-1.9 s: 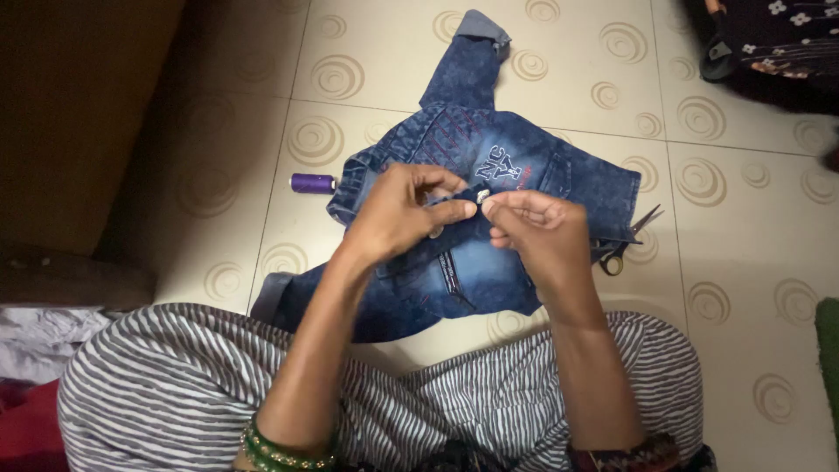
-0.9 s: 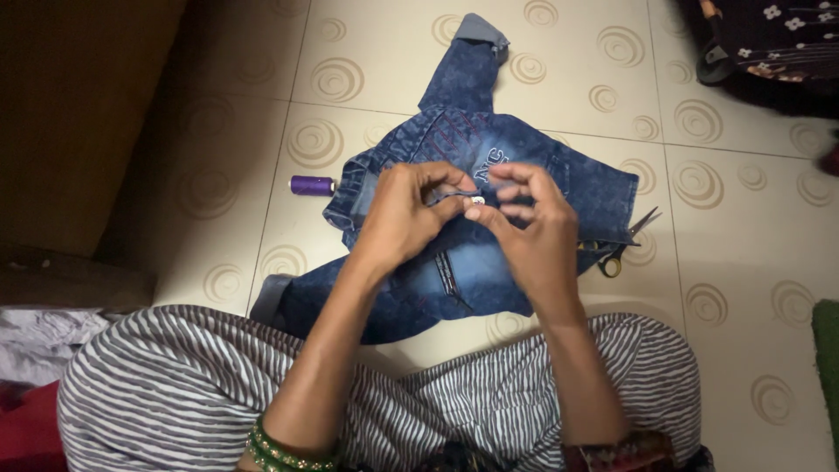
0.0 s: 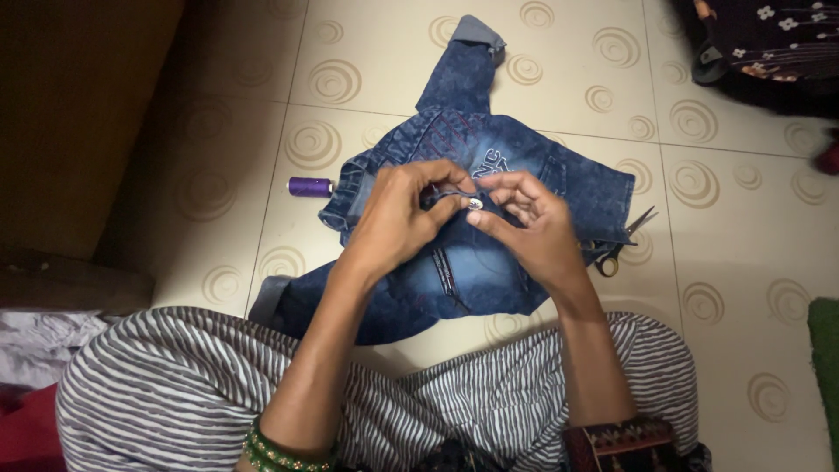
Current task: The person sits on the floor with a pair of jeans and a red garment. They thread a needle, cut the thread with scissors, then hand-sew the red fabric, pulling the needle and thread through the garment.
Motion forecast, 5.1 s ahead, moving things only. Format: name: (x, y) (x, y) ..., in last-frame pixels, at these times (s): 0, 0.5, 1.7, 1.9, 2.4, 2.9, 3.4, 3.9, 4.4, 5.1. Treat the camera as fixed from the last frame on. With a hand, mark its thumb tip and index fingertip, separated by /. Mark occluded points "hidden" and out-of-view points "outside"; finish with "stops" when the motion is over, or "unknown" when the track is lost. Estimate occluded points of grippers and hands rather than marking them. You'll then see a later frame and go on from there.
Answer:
left hand: (464, 202)/(467, 185) (462, 177)/(448, 210) (469, 193)/(473, 203) (476, 205)/(473, 216) (438, 188)/(435, 195) (445, 196)/(441, 200) (451, 193)/(451, 190) (449, 184)/(451, 176) stops
right hand: (473, 220)/(481, 184) (488, 207)/(498, 192) (492, 193)/(493, 191) (495, 185)/(494, 186) (797, 201)/(813, 208) (756, 192)/(784, 186) (489, 192)/(491, 187) (483, 205)/(483, 194) (488, 203)/(487, 189) (490, 198)/(487, 183)

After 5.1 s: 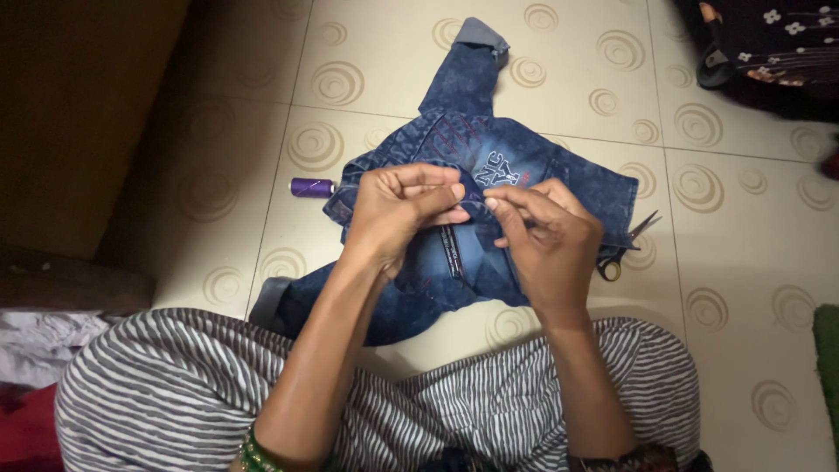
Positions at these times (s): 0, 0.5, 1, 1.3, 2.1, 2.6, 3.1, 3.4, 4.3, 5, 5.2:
sewing needle with purple thread: (480, 195) (485, 196) (488, 192) (491, 189) (475, 203) (473, 197) hidden hidden (494, 197) (496, 186) (504, 170)
left hand: (456, 190)/(459, 178) (460, 193)/(462, 179) (462, 191)/(464, 182) (464, 191)/(467, 185) (466, 192)/(473, 193) (470, 197)/(477, 195) (456, 177)/(458, 178) (442, 168)/(442, 163) (463, 182)/(462, 176) (468, 185)/(467, 182) (468, 188)/(467, 186)
right hand: (492, 201)/(490, 185) (497, 198)/(496, 191) (498, 197)/(501, 185) (502, 192)/(507, 179) (495, 207)/(484, 194) (499, 217)/(480, 199) (561, 195)/(580, 194) (690, 189)/(717, 184) (520, 195)/(514, 182) (504, 191)/(507, 169) (509, 178)/(504, 155)

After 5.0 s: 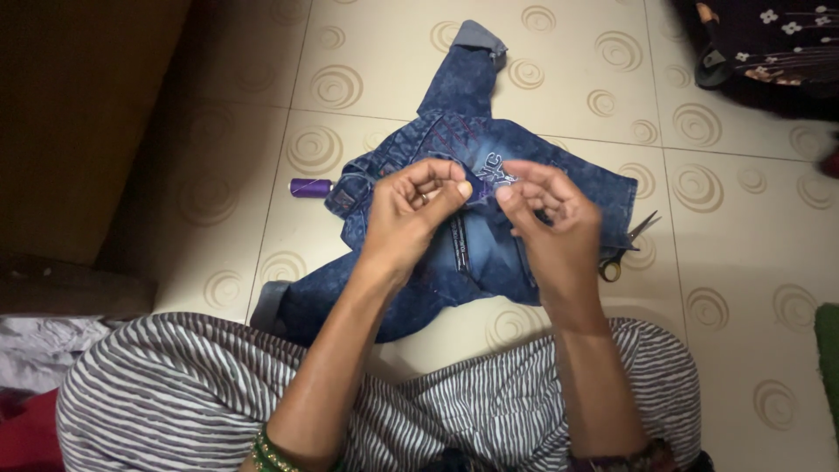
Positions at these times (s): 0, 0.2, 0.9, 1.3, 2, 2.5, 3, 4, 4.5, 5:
sewing needle with purple thread: (496, 187) (503, 172) hidden hidden (496, 203) (497, 194) hidden hidden (486, 205) (484, 191)
left hand: (467, 187)/(466, 184) (468, 190)/(467, 187) (446, 176)/(446, 170) (453, 176)/(457, 174) (455, 181)/(458, 175) (457, 177)/(457, 173) (440, 167)/(434, 159) (399, 169)/(375, 159) (445, 181)/(416, 154) (464, 186)/(437, 156)
right hand: (504, 192)/(506, 170) (509, 179)/(503, 156) (815, 208)/(815, 206) (814, 251)/(814, 250) (515, 208)/(513, 208) (510, 190)/(511, 193) (432, 286)/(422, 275) (691, 277)/(694, 279) (500, 209)/(494, 200) (494, 199)/(489, 188)

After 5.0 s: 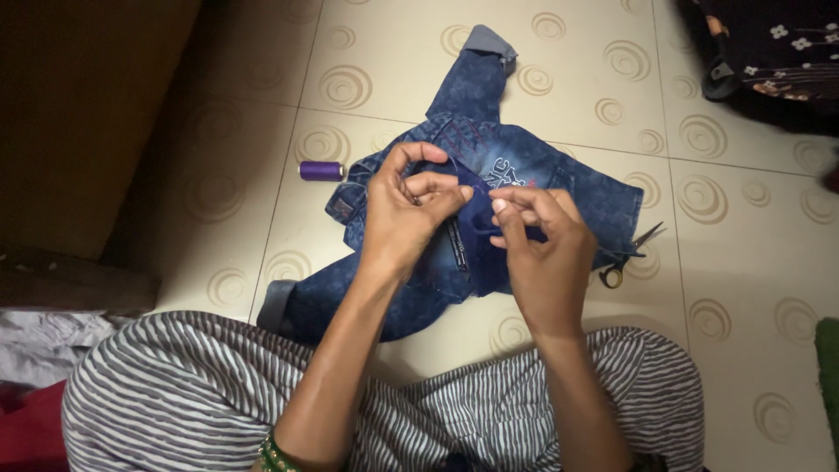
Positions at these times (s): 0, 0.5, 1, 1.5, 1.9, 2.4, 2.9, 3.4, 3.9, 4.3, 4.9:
sewing needle with purple thread: (488, 195) (486, 196) (488, 197) (488, 193) (635, 205) (751, 183) (739, 198) (484, 196) stops
left hand: (467, 190)/(441, 159) (469, 192)/(444, 161) (476, 196)/(452, 166) (473, 201)/(455, 163) (463, 196)/(435, 157) (448, 190)/(420, 150) (451, 190)/(421, 152) (460, 190)/(433, 153) (459, 189)/(432, 152) (461, 191)/(435, 155) (468, 194)/(443, 157)
right hand: (498, 203)/(492, 192) (495, 203)/(492, 194) (497, 200)/(501, 188) (503, 189)/(503, 186) (664, 176)/(668, 179) (739, 198)/(741, 199) (733, 197)/(730, 199) (498, 203)/(498, 192) (496, 206)/(493, 193) (490, 203)/(488, 192) (490, 197)/(489, 182)

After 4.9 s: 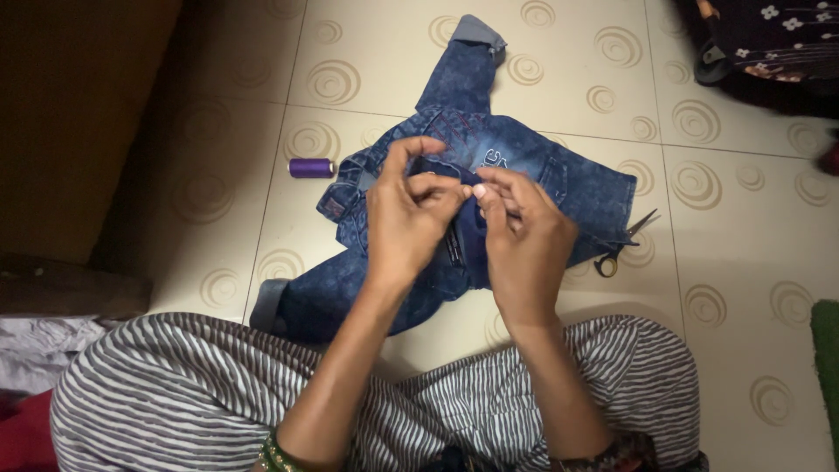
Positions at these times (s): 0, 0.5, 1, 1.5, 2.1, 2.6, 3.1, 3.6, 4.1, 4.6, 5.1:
sewing needle with purple thread: (473, 189) (524, 165) (518, 207) (480, 201) (493, 185) (632, 177) (787, 248) (738, 185) (795, 200) (597, 250) (524, 214)
left hand: (462, 187)/(436, 150) (462, 196)/(439, 149) (451, 184)/(418, 146) (452, 188)/(419, 147) (457, 191)/(430, 150) (451, 186)/(421, 147) (429, 180)/(411, 161) (422, 186)/(432, 169) (434, 194)/(434, 188) (396, 165)/(404, 161) (389, 171)/(404, 215)
right hand: (484, 189)/(484, 175) (524, 164)/(525, 170) (523, 215)/(516, 215) (491, 207)/(484, 204) (500, 185)/(492, 172) (660, 162)/(650, 158) (821, 243)/(822, 247) (741, 178)/(736, 182) (821, 198)/(813, 192) (608, 274)/(607, 273) (536, 227)/(530, 224)

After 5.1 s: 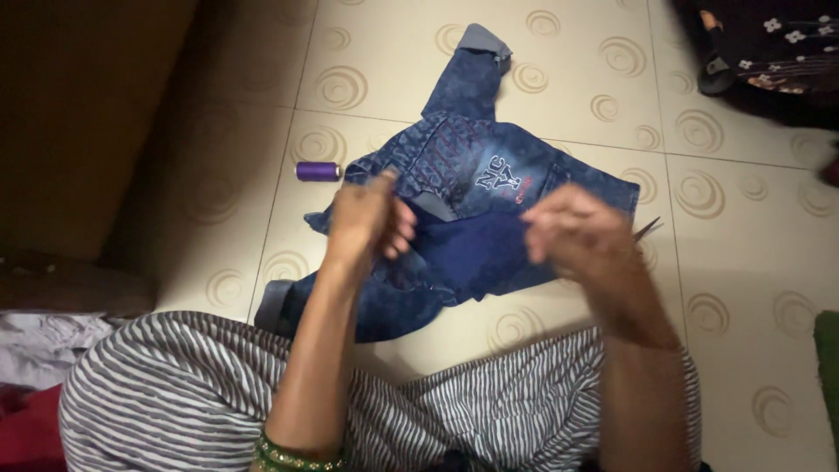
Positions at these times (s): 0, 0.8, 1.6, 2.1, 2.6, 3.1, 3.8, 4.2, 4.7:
scissors with yellow and black handles: (637, 237) (637, 237) (656, 232) (641, 237) (680, 154) (454, 187) (448, 186) (459, 197) (431, 221)
left hand: (393, 175)/(407, 220) (387, 163)/(398, 181) (407, 155)/(409, 177) (408, 166)/(409, 187) (421, 158)/(428, 181) (444, 169)/(459, 180) (427, 170)/(434, 180) (388, 164)/(392, 176) (381, 159)/(387, 173)
right hand: (539, 233)/(532, 230) (599, 253)/(605, 257) (631, 235)/(660, 257) (619, 237)/(650, 248) (682, 167)/(677, 173) (480, 196)/(478, 193) (456, 236)/(459, 227) (472, 232)/(439, 263) (486, 234)/(447, 304)

